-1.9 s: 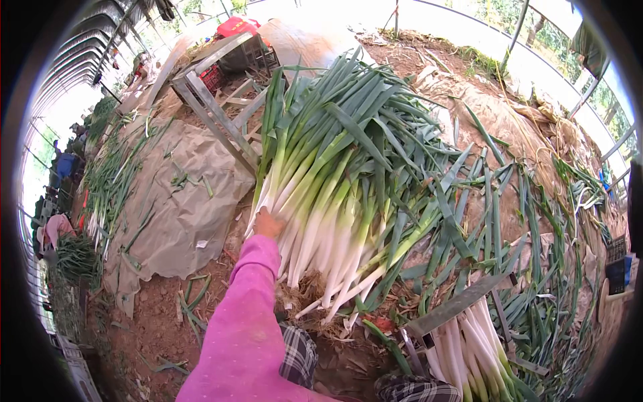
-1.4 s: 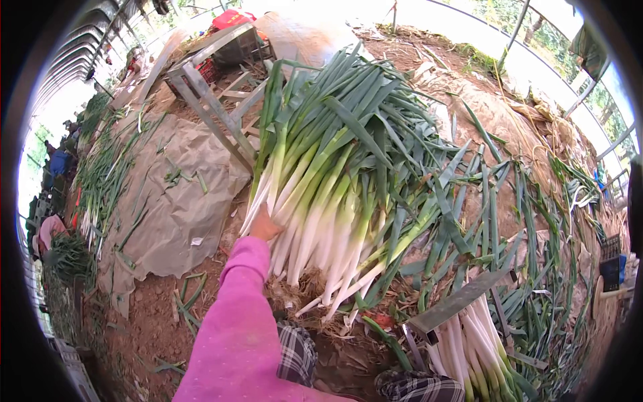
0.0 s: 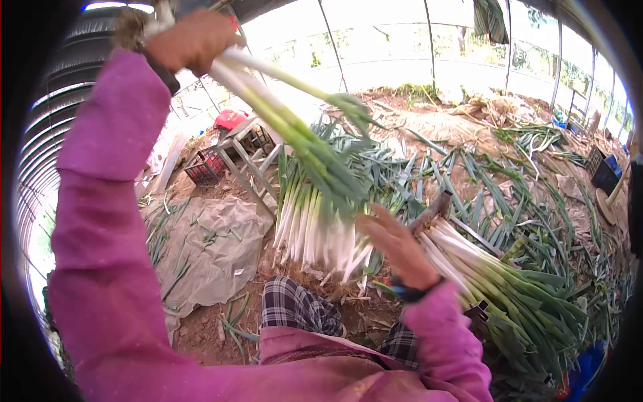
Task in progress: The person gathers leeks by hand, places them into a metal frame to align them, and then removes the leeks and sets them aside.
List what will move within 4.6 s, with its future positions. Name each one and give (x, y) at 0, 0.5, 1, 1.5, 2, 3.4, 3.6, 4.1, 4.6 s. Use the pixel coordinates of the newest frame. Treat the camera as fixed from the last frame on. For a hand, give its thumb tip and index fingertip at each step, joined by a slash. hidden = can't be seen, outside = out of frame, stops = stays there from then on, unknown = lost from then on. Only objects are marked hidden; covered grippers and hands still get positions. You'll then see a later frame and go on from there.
bunch of leeks: (286, 126) (524, 35) (509, 267) (508, 263) (506, 264) hidden hidden hidden hidden
left hand: (206, 63)/(232, 50) outside (458, 246)/(464, 244) (447, 250)/(456, 241) (458, 260)/(465, 252) (459, 262)/(465, 254) (466, 249)/(473, 242) (473, 233)/(472, 229) (460, 237)/(460, 232)

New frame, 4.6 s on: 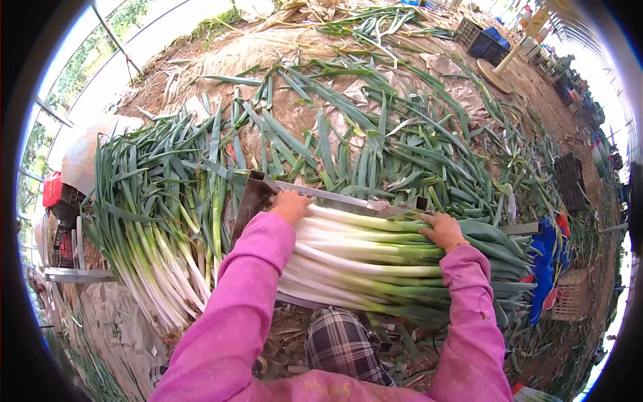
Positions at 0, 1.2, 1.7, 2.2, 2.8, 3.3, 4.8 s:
left hand: (311, 214)/(309, 203) (307, 222)/(304, 213) (305, 204)/(302, 202) (303, 229)/(305, 225) (292, 213)/(286, 208) (287, 211)/(282, 203) (307, 240)/(306, 242)
right hand: (420, 233)/(421, 217) (426, 241)/(428, 229) (423, 232)/(425, 219) (423, 233)/(423, 219) (423, 235)/(424, 217) (429, 247)/(430, 236) (409, 301)/(412, 281)

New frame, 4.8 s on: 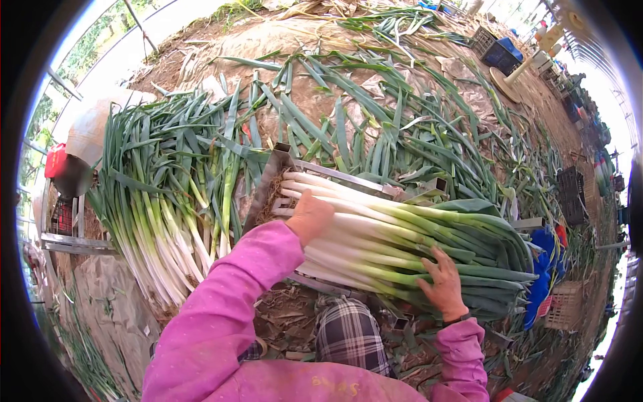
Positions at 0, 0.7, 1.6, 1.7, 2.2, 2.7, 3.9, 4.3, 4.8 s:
left hand: (325, 216)/(323, 218) (336, 256)/(339, 244) (333, 199)/(335, 186) (327, 225)/(330, 218) (322, 261)/(325, 251) (325, 231)/(326, 220) (345, 199)/(338, 194) (302, 188)/(300, 183) (328, 228)/(340, 214)
right hand: (421, 282)/(425, 262) (421, 279)/(425, 269) (443, 225)/(448, 211) (439, 247)/(441, 237) (415, 287)/(412, 274) (409, 263)/(415, 236) (417, 222)/(428, 205) stops

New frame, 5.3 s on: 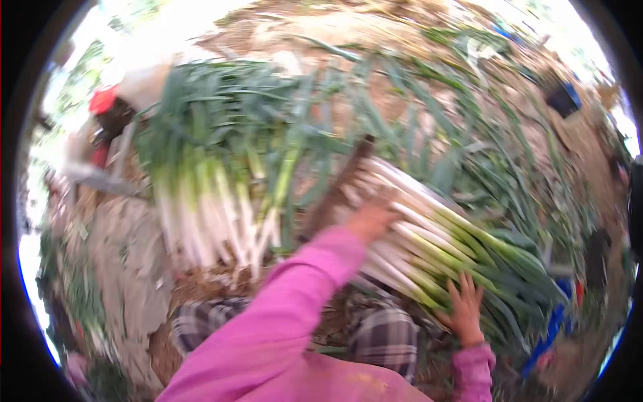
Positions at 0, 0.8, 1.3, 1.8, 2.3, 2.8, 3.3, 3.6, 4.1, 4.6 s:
bunch of leeks: (286, 176) (278, 188) (278, 190) (170, 249) hidden hidden (442, 274) (433, 269) (441, 276) (439, 287)
left hand: (391, 229)/(403, 218) (261, 232)/(250, 225) (274, 261)/(266, 251) (102, 270)/(101, 260) unknown
right hand: (436, 315)/(451, 282) (447, 312)/(451, 284) (444, 311)/(451, 285) (447, 302)/(459, 281) (133, 393)/(130, 362) unknown

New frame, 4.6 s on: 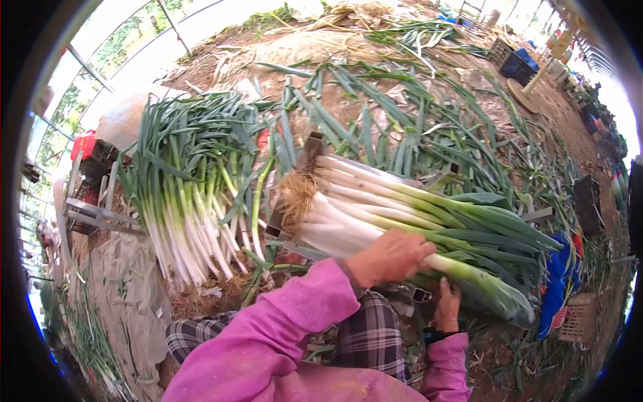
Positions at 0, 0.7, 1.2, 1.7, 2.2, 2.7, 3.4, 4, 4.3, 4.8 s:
bunch of leeks: (412, 256) (403, 254) (408, 260) (395, 257) (382, 250) hidden hidden hidden hidden hidden
single thin leek: (259, 191) (259, 191) (259, 191) (259, 191) (259, 191) (259, 191) (274, 194) (364, 162) (416, 215) (412, 223)
left hand: (426, 266)/(424, 253) (376, 266)/(372, 262) (375, 270)/(367, 263) (361, 269)/(365, 260) (339, 251)/(346, 234) (303, 218)/(304, 211) (288, 247)/(281, 246) (307, 219)/(302, 197) (359, 210)/(366, 200) (251, 219)/(249, 216)
right hand: (444, 278)/(443, 275) (452, 290)/(460, 282) (446, 306)/(458, 299) (490, 293)/(484, 292) (422, 265)/(421, 252) (415, 270)/(407, 249) (412, 272)/(405, 251) stops

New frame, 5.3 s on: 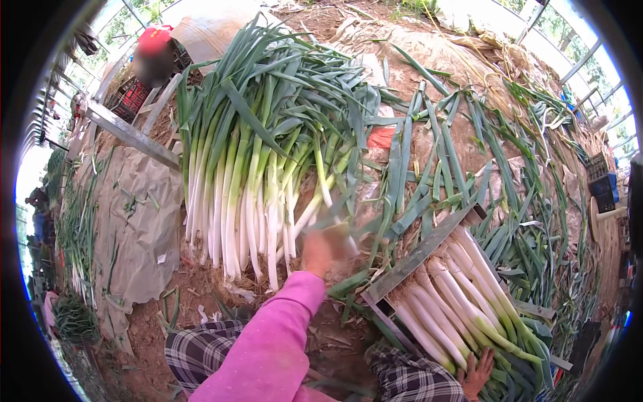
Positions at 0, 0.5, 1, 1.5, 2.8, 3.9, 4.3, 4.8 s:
bunch of leeks: (321, 191) (335, 189) (350, 192) (298, 212) hidden (528, 397) (509, 377) (484, 390)
left hand: (329, 240)/(325, 228) (325, 229)/(313, 226) (345, 243)/(343, 243) (241, 262)/(237, 258) unknown

